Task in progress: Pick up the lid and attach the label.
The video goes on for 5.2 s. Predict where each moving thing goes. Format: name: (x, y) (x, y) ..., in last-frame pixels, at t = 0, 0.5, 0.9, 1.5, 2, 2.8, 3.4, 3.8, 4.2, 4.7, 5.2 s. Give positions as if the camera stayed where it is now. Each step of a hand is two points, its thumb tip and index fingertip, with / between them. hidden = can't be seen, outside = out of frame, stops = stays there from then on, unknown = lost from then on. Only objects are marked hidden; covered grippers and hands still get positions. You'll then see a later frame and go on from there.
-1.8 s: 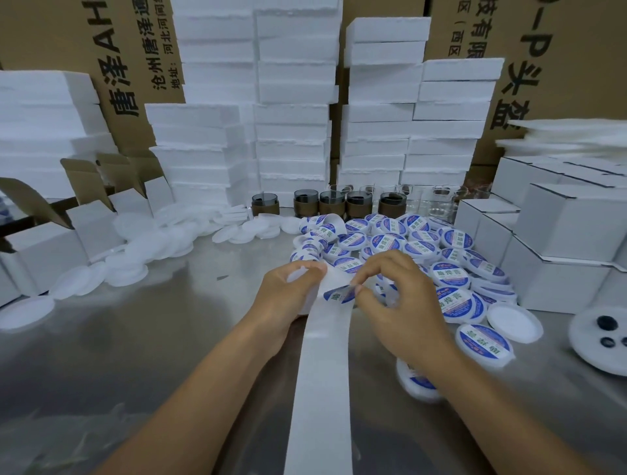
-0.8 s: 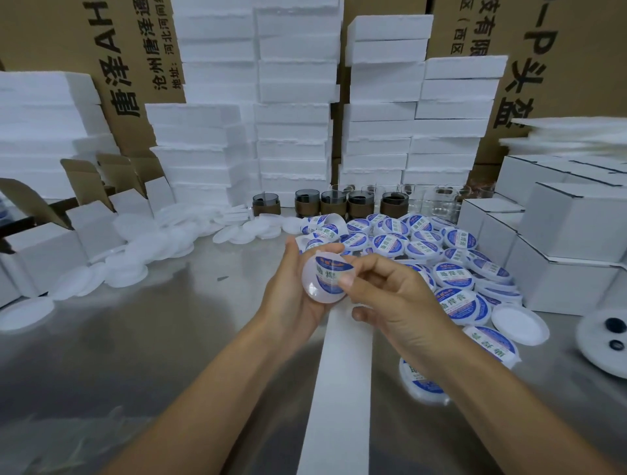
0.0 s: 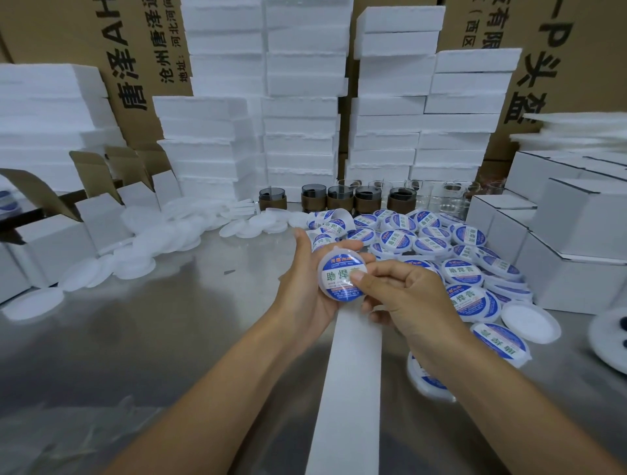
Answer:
round white plastic lid: (342, 275) (347, 276) (347, 277) (359, 276) (351, 272) (353, 261) (361, 265) (356, 255) (408, 236) (399, 273) (399, 273)
round blue label: (342, 275) (347, 276) (347, 277) (359, 276) (351, 272) (353, 261) (361, 265) (356, 255) (408, 236) (399, 273) (399, 273)
round white plastic lid: (232, 228) (232, 228) (232, 228) (232, 228) (232, 228) (232, 228) (232, 228) (232, 228) (232, 228) (232, 228) (255, 223)
left hand: (300, 228)/(361, 251) (368, 274)/(371, 250) (345, 278)/(372, 254) (368, 270)/(381, 249) (358, 254)/(373, 241) (353, 248)/(362, 248) (372, 274)/(367, 253) (343, 249)/(348, 246) (337, 250)/(341, 243) (271, 241)/(275, 234) (240, 230)/(230, 225)
right hand: (347, 272)/(352, 273) (351, 269)/(350, 273) (352, 270)/(353, 275) (366, 257)/(373, 273) (366, 255)/(387, 272) (354, 260)/(358, 256) (380, 245)/(375, 258) (356, 260)/(369, 244) (418, 240)/(423, 211) (440, 254)/(454, 234) (411, 282)/(413, 253)

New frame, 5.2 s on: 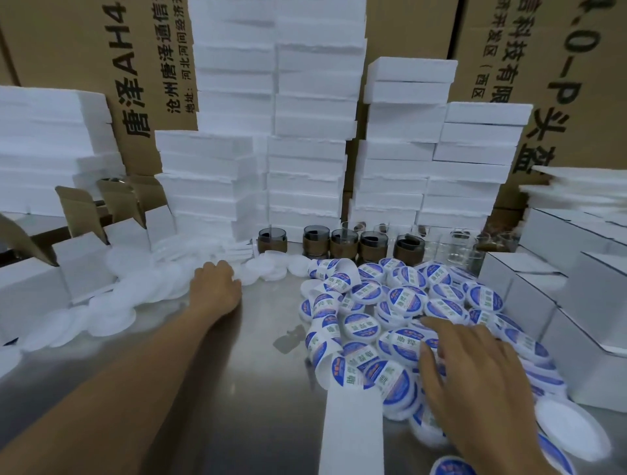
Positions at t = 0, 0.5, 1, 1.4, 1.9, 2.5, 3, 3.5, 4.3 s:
white label backing strip: (353, 406) (353, 406) (353, 406) (353, 406) (353, 406) (358, 443) (369, 459) (351, 464) (365, 472)
round white plastic lid: (251, 278) (283, 276) (359, 353) (345, 365) (317, 349) (305, 352) (322, 396) (322, 393) (324, 392)
round blue label: (351, 373) (351, 373) (351, 373) (351, 373) (351, 373) (361, 364) (364, 370) (359, 377) (361, 375)
left hand: (235, 276)/(225, 269) (268, 265)/(270, 273) (333, 318)/(344, 329) (359, 334)/(374, 321) (318, 317)/(326, 310) (312, 320)/(320, 312) (354, 331)/(362, 359) (359, 344)/(366, 349) (354, 337)/(358, 351)
right hand: (427, 363)/(430, 329) (421, 359)/(419, 333) (378, 342)/(377, 332) (361, 354)/(363, 347) (360, 361)/(358, 349) (348, 376)/(361, 338) (352, 385)/(361, 346) (362, 363)/(366, 340) (378, 371)/(374, 365)

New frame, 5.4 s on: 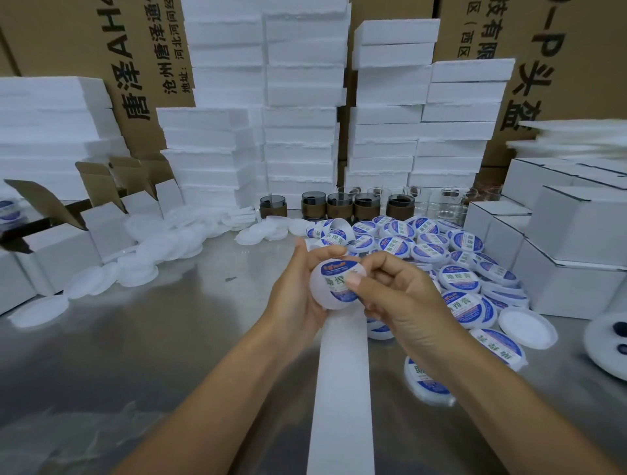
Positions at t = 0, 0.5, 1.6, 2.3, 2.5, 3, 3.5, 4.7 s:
round white plastic lid: (335, 284) (339, 285) (348, 289) (353, 287) (342, 287) (342, 280) (355, 267) (385, 256)
round blue label: (342, 278) (340, 285) (348, 289) (353, 287) (342, 287) (342, 280) (355, 267) (385, 256)
left hand: (302, 236)/(347, 254) (308, 238)/(350, 255) (344, 293)/(367, 262) (356, 274)/(371, 256) (349, 261)/(361, 253) (346, 258)/(358, 244) (364, 272)/(359, 256) (341, 259)/(346, 250)
right hand: (339, 277)/(355, 280) (340, 281)/(352, 285) (350, 283)/(361, 284) (362, 265)/(380, 273) (352, 264)/(363, 293) (349, 268)/(343, 278) (366, 265)/(368, 251) (395, 255)/(399, 231)

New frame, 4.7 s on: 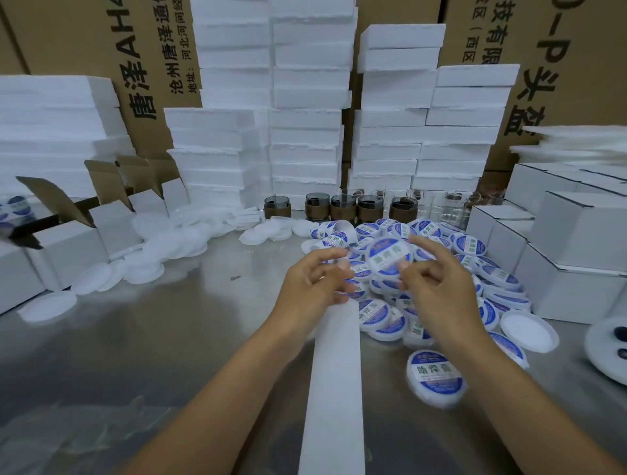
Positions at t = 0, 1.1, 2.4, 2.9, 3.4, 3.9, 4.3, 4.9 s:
white label backing strip: (337, 362) (258, 293) (248, 338) (248, 338) (248, 338) (269, 323) (305, 320) (352, 319)
round white plastic lid: hidden hidden (312, 243) (330, 269) (283, 265) (284, 291) (292, 278) (297, 287)
left hand: (346, 260)/(351, 251) (244, 226)/(247, 222) (294, 243)/(291, 247) (305, 252)/(309, 231) (284, 239)/(292, 227) (287, 268)/(289, 259) (296, 248)/(300, 244) (326, 256)/(328, 262)
right hand: (399, 257)/(404, 233) (406, 295)/(411, 277) (380, 274)/(376, 266) (333, 259)/(338, 250) (342, 254)/(339, 254) (307, 268)/(318, 260) (304, 262)/(321, 256) (329, 280)/(317, 272)

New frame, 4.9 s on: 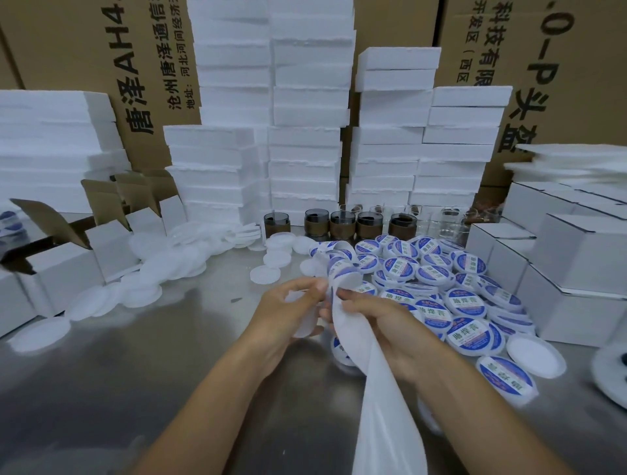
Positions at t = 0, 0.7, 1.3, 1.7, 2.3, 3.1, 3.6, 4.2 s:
white label backing strip: (370, 362) (336, 373) (313, 375) (332, 371) (336, 376) (339, 385) (339, 391) (345, 390)
round blue label: hidden (325, 299) (330, 300) (330, 302) (334, 306) (345, 319) (346, 323) (364, 321)
left hand: (332, 281)/(332, 286) (327, 271)/(329, 291) (324, 267)/(330, 285) (321, 270)/(325, 293) (329, 273)/(337, 295) (343, 284)/(355, 300) (348, 288)/(356, 310) (343, 296)/(338, 308)
right hand: (335, 305)/(322, 297) (334, 279)/(332, 302) (314, 395)/(281, 362) unknown

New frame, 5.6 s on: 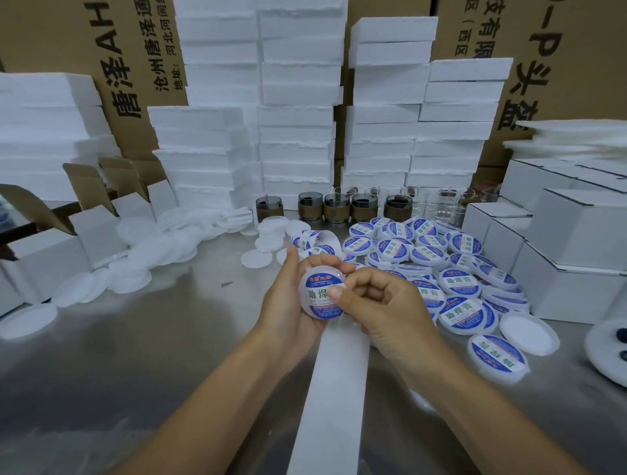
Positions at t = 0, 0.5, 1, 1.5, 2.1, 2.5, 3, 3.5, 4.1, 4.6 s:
round white plastic lid: (322, 292) (326, 293) (330, 295) (335, 291) (335, 293) (333, 289) (347, 281) (357, 265) (349, 267) (362, 259)
round blue label: (324, 293) (326, 293) (330, 295) (335, 291) (335, 293) (333, 289) (347, 281) (357, 265) (349, 267) (362, 259)
left hand: (297, 242)/(338, 265) (303, 243)/(344, 265) (307, 244)/(350, 268) (351, 272)/(363, 256) (343, 265)/(359, 252) (341, 262)/(357, 247) (349, 266)/(366, 267) (345, 270)/(355, 264) (355, 278)/(349, 255) (347, 272)/(340, 250)
right hand: (324, 287)/(339, 293) (330, 283)/(342, 290) (333, 285)/(344, 292) (337, 281)/(353, 289) (345, 279)/(352, 289) (341, 276)/(380, 278) (357, 258)/(354, 279) (361, 259)/(367, 260) (359, 266)/(366, 254) (373, 263)/(378, 242)

